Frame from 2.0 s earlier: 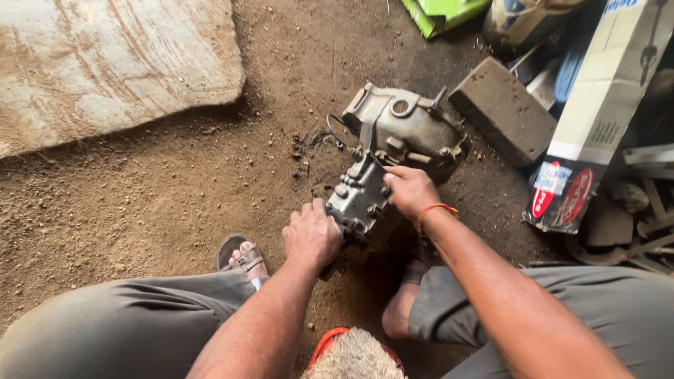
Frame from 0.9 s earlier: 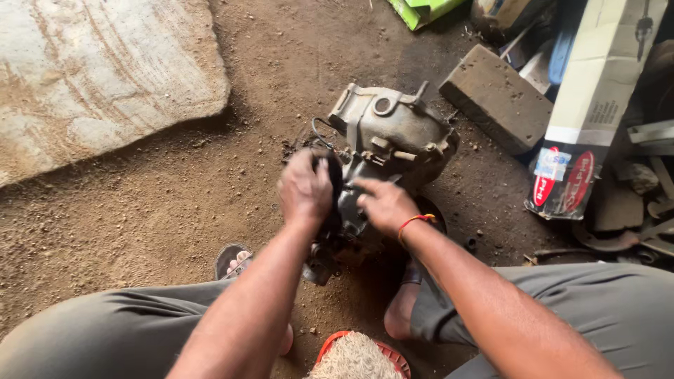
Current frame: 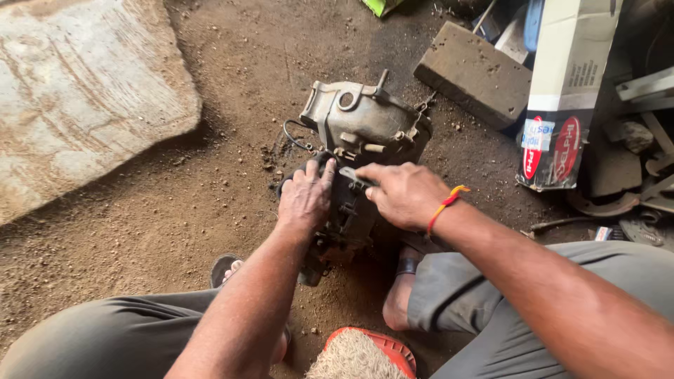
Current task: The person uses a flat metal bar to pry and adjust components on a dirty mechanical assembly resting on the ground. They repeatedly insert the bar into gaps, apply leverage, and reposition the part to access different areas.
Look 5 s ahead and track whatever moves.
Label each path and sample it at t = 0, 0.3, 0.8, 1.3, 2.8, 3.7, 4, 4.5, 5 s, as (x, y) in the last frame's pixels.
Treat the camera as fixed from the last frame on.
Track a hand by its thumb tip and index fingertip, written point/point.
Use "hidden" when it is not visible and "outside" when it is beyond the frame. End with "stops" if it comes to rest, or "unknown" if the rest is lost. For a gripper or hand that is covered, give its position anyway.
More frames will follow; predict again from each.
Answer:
flat metal bar: (352, 175) (353, 183) (412, 254) (406, 248) (389, 240) (397, 264) (411, 252) (404, 255) (404, 230)
dark cloth rag: (321, 163) (315, 197) (271, 214) stops
left hand: (316, 188)/(329, 159) (310, 204)/(316, 190) (306, 223)/(305, 206) (302, 223)/(302, 211) stops
right hand: (369, 192)/(361, 173) (365, 198)/(356, 179) (342, 199)/(336, 185) (345, 186)/(342, 170) (352, 186)/(343, 150) (345, 203)/(330, 176) (344, 203)/(332, 188) (350, 202)/(342, 193) (341, 198)/(332, 193)

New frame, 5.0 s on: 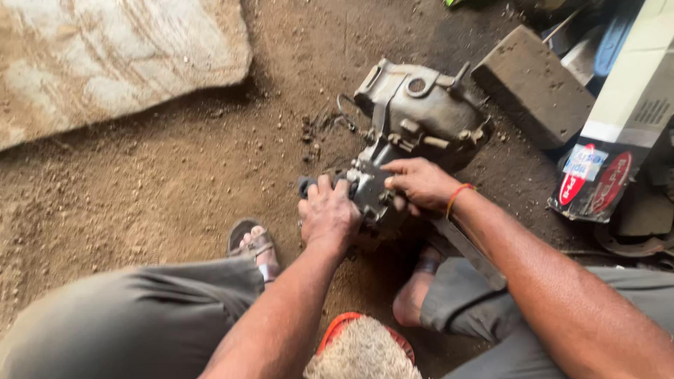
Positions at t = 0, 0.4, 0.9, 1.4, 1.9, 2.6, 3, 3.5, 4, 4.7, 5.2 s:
flat metal bar: (448, 230) (446, 237) (378, 177) (446, 223) (453, 249) (431, 240) (421, 232) (414, 247) (426, 247) (444, 250) (434, 241)
right hand: (389, 184)/(378, 176) (402, 186)/(388, 174) (395, 190)/(384, 180) (393, 181)/(378, 176) (399, 190)/(391, 176) (393, 187)/(389, 182) (378, 186)/(369, 189) (383, 187)/(380, 187) (391, 186)/(392, 186) (395, 181)/(402, 187) (396, 189)/(401, 193)

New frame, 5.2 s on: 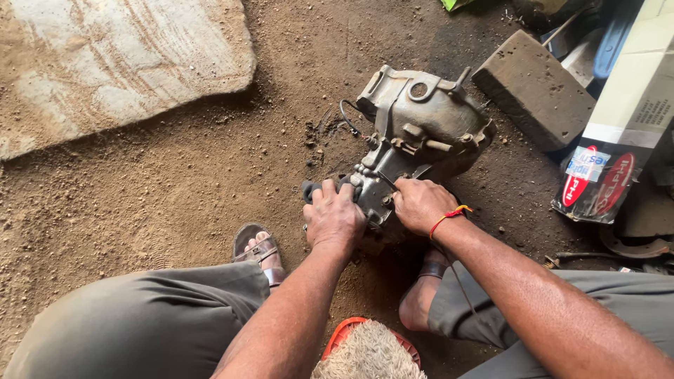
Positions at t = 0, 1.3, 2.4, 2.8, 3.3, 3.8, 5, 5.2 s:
flat metal bar: (437, 245) (435, 250) (430, 252) (428, 259) (435, 260) (408, 287) (394, 191) (387, 181)
right hand: (398, 194)/(403, 197) (398, 195)/(404, 199) (395, 194)/(397, 193) (406, 181)/(399, 178) (404, 195)/(406, 196) (385, 209)/(390, 198) (391, 198)/(394, 181) (387, 189)/(388, 172)

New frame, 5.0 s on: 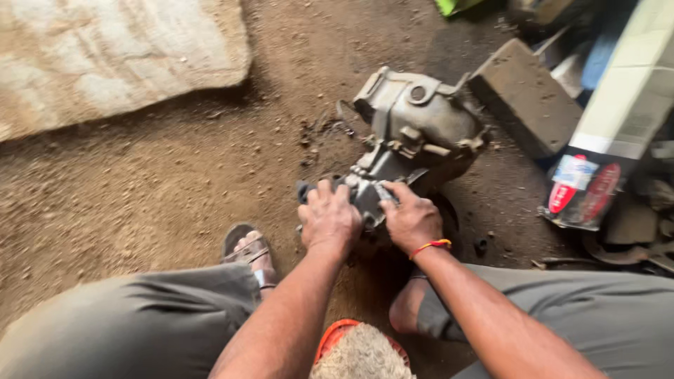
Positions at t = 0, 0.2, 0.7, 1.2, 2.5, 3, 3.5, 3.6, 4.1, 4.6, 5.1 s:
flat metal bar: (385, 196) (379, 185) (387, 191) (384, 184) (378, 187) (414, 239) (421, 246) (425, 243) (427, 246) (415, 252) (433, 242)
right hand: (383, 202)/(386, 185) (379, 193)/(381, 176) (382, 196)/(384, 179) (390, 194)/(388, 174) (376, 193)/(380, 185) (375, 184)/(372, 185) (369, 188)/(369, 186) (372, 186)/(371, 185) (371, 187)/(369, 188) (370, 182)/(369, 184) (383, 182)/(384, 185)

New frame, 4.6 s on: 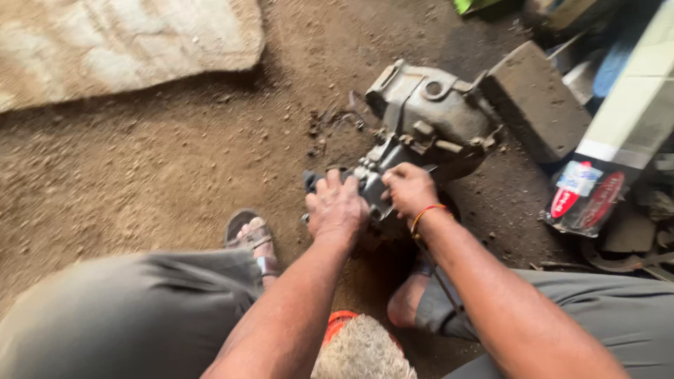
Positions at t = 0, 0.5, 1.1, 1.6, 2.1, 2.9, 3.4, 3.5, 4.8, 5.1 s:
flat metal bar: (423, 248) (442, 240) (443, 229) (380, 170) (377, 161) (511, 192) (398, 159) (394, 166) (464, 138) (489, 134)
dark cloth rag: (316, 179) (316, 181) (317, 179) (318, 179) (317, 180) (315, 178) (314, 179) (314, 180) (383, 136) (382, 140)
left hand: (357, 198)/(353, 187) (355, 198)/(354, 187) (356, 198)/(356, 187) (357, 199)/(354, 186) (356, 198)/(354, 188) (355, 196)/(353, 186) (353, 197)/(351, 186) (354, 197)/(353, 186) (403, 177)/(416, 153) (388, 181)/(406, 157)
right hand: (383, 176)/(381, 178) (395, 177)/(396, 180) (392, 178)/(392, 176) (387, 175)/(388, 172) (388, 171)/(386, 162) (388, 180)/(385, 173) (396, 163)/(395, 158) (392, 171)/(390, 170) (466, 153)/(468, 130) (487, 148)/(492, 123)

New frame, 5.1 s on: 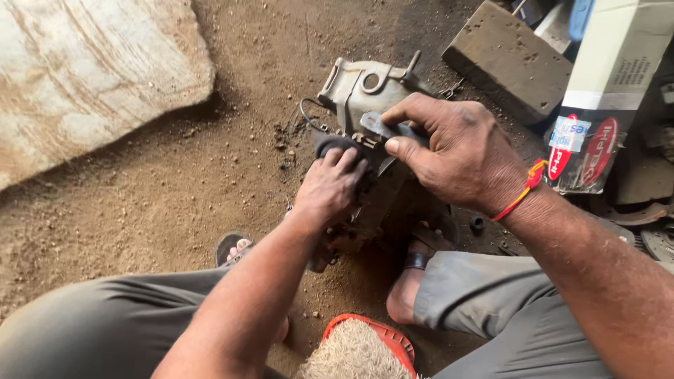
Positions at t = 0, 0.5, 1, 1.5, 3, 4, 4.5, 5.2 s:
flat metal bar: (390, 131) (568, 182) (536, 184) (490, 191) (432, 166) (418, 160) (411, 163) (416, 169)
dark cloth rag: (337, 146) (289, 155) (334, 152) (251, 204) (304, 196) stops
left hand: (351, 185)/(365, 157) (289, 163)/(300, 155) (344, 201)/(359, 172) (269, 187)/(268, 181) (300, 203)/(295, 194) stops
right hand: (390, 144)/(390, 118) (400, 166)/(397, 144) (386, 167)/(385, 142) (394, 174)/(389, 154) (352, 195)/(345, 191) (342, 200)/(344, 200) (344, 204)/(335, 201) (353, 205)/(339, 205)

